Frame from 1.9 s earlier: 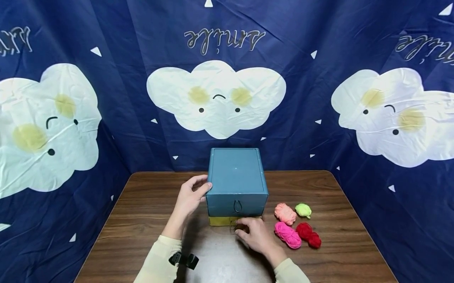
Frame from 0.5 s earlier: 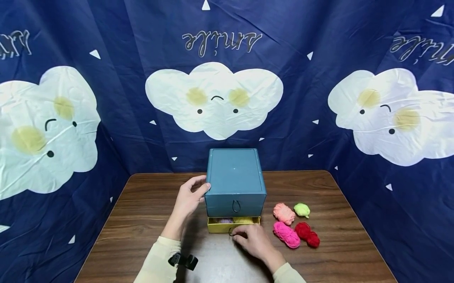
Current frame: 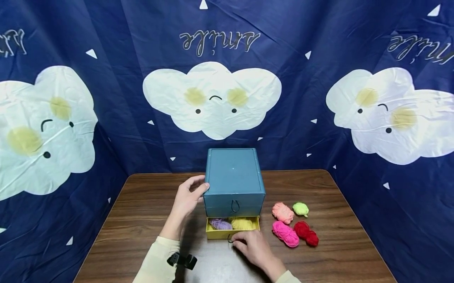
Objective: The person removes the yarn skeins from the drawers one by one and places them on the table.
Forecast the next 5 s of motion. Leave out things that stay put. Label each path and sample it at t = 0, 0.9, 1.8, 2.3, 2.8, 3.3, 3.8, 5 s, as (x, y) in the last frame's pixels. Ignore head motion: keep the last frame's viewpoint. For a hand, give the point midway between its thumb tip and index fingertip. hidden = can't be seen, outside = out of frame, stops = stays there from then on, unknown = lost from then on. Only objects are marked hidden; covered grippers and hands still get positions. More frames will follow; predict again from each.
yellow yarn skein: (242, 225) (242, 225) (242, 225) (242, 225) (242, 225) (239, 237) stops
right hand: (225, 244) (226, 257) (227, 259) (231, 245) (232, 238) (231, 235) (230, 238) (235, 231)

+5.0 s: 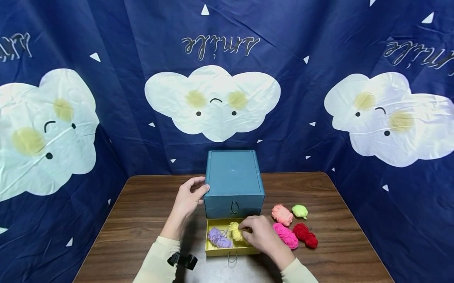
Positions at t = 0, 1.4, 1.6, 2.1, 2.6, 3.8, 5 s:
yellow yarn skein: (239, 233) (270, 235) (273, 240) (278, 249) (279, 250) (285, 252) (285, 252)
right hand: (235, 232) (268, 238) (271, 243) (276, 249) (277, 250) (257, 235) (226, 238)

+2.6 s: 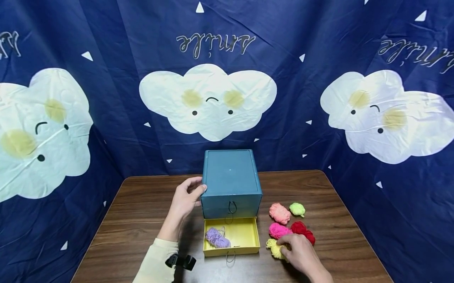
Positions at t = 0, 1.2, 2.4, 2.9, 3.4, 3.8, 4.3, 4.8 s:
right hand: (275, 249) (255, 234) (224, 238) (216, 239) (215, 241) (216, 245) (217, 242) (222, 238)

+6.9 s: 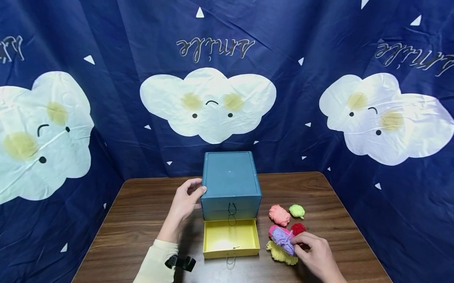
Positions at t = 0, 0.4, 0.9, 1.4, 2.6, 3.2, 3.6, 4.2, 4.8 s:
lavender yarn skein: (284, 241) (296, 245) (307, 253) (309, 256) stops
right hand: (289, 246) (302, 251) (314, 258) (315, 261) (296, 244) (276, 248) (265, 251) (248, 256) (240, 259)

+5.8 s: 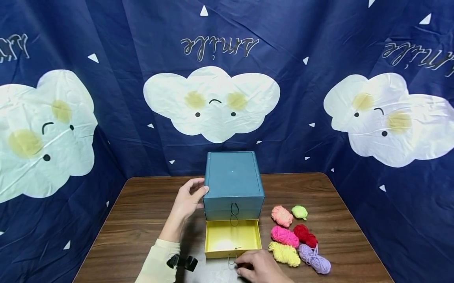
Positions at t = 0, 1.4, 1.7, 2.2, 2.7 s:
yellow drawer: (233, 239) (232, 235) (233, 232) (232, 229) (232, 227)
right hand: (229, 269) (226, 253) (226, 249) (226, 241) (226, 235)

